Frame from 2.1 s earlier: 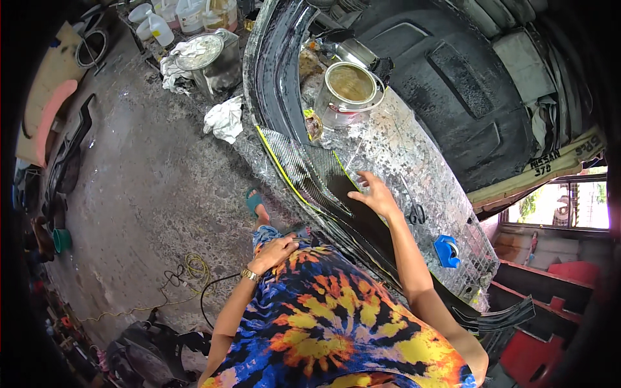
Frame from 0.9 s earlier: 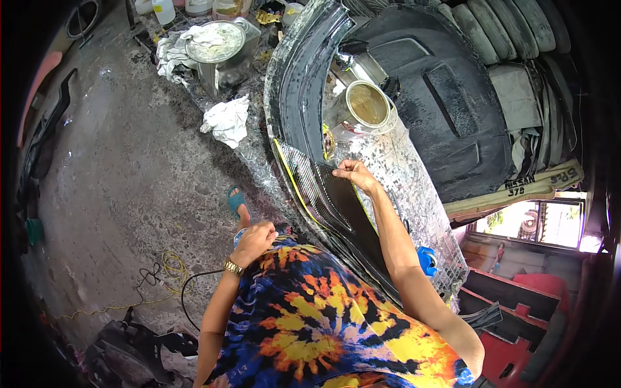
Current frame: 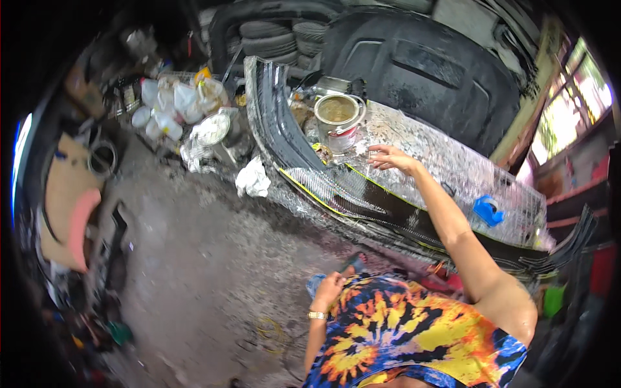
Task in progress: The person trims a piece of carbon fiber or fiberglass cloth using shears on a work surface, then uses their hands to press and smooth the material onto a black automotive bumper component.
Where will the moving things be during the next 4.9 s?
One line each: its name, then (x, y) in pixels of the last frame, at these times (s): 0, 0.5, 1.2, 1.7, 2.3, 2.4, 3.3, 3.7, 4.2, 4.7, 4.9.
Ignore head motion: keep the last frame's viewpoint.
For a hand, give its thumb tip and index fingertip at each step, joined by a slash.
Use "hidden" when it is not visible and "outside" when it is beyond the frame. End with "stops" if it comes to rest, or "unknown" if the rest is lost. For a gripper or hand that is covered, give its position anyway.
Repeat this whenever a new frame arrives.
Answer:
carbon fiber cloth strip with yellow edges: (398, 212) (398, 212) (398, 212) (398, 212) (398, 212) (398, 212) (398, 212) (404, 256) (402, 268) (405, 271) (409, 270)
left hand: (344, 279)/(340, 278) (334, 304)/(329, 310) (367, 329)/(364, 332) (398, 317)/(394, 319) (339, 332)/(337, 338) (324, 340)/(323, 346) (279, 284)/(280, 287) (283, 223)/(283, 222) (295, 182)/(301, 175) (317, 185)/(321, 183) (316, 186)/(317, 185)
right hand: (372, 158)/(369, 151) (396, 302)/(389, 295) (442, 319)/(439, 321) (434, 343)/(432, 345) (422, 327)/(421, 321) (407, 323)/(405, 316) (328, 209)/(330, 194) (317, 202)/(319, 183) (317, 200)/(322, 181) (325, 201)/(326, 185) (334, 202)/(334, 190)

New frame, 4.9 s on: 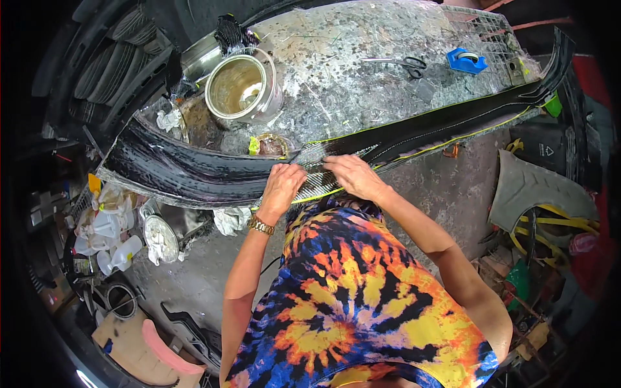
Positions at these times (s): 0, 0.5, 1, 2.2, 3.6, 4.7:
carbon fiber cloth strip with yellow edges: (412, 133) (413, 131) (412, 128) (406, 125) (409, 125) (417, 121)
left hand: (306, 178)/(304, 173) (305, 178)/(302, 174) (309, 180)/(306, 171) (306, 182)/(314, 169) (294, 205)/(300, 189) (291, 206)/(293, 191)
right hand: (338, 176)/(327, 166) (322, 177)/(339, 171) (322, 180)/(335, 170) (333, 201)/(319, 190) (333, 195)/(319, 187) (319, 179)/(301, 167)

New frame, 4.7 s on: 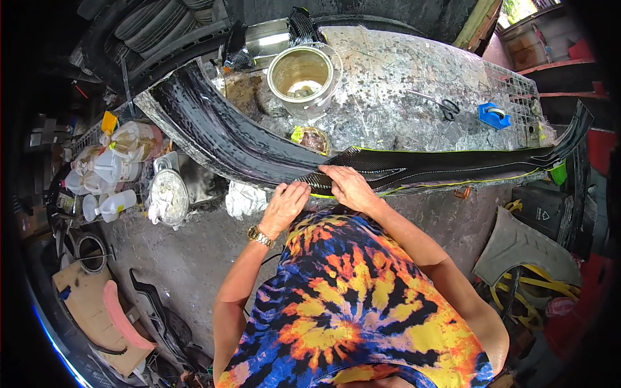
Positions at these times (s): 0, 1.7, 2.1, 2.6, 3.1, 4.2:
left hand: (300, 201)/(307, 188) (288, 200)/(298, 185) (293, 201)/(305, 187) (297, 202)/(307, 186) (314, 180)/(316, 169) (316, 183)/(317, 172)
right hand: (336, 184)/(323, 167) (320, 185)/(321, 169) (321, 184)/(321, 169) (321, 184)/(322, 169) (319, 185)/(322, 171) (335, 189)/(327, 188)

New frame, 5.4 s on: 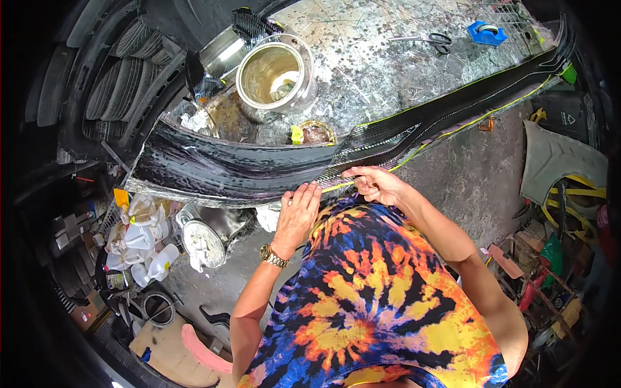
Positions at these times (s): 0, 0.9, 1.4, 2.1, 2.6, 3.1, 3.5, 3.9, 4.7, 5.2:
carbon fiber cloth strip with yellow edges: (432, 117) (453, 111) (455, 109) (462, 105) (470, 102) (461, 104) (447, 112) (446, 112) (455, 110) (453, 112)
left hand: (316, 206)/(317, 188) (338, 201)/(348, 181) (367, 191)/(382, 172) (373, 192)/(382, 170) (411, 174)/(408, 142) (406, 169)/(406, 141) (409, 172)/(412, 142) (407, 171)/(411, 141) (366, 183)/(374, 150) (361, 177)/(365, 153)
right hand: (354, 168)/(344, 176) (370, 164)/(367, 167) (417, 153)/(419, 140) (405, 171)/(403, 155) unknown

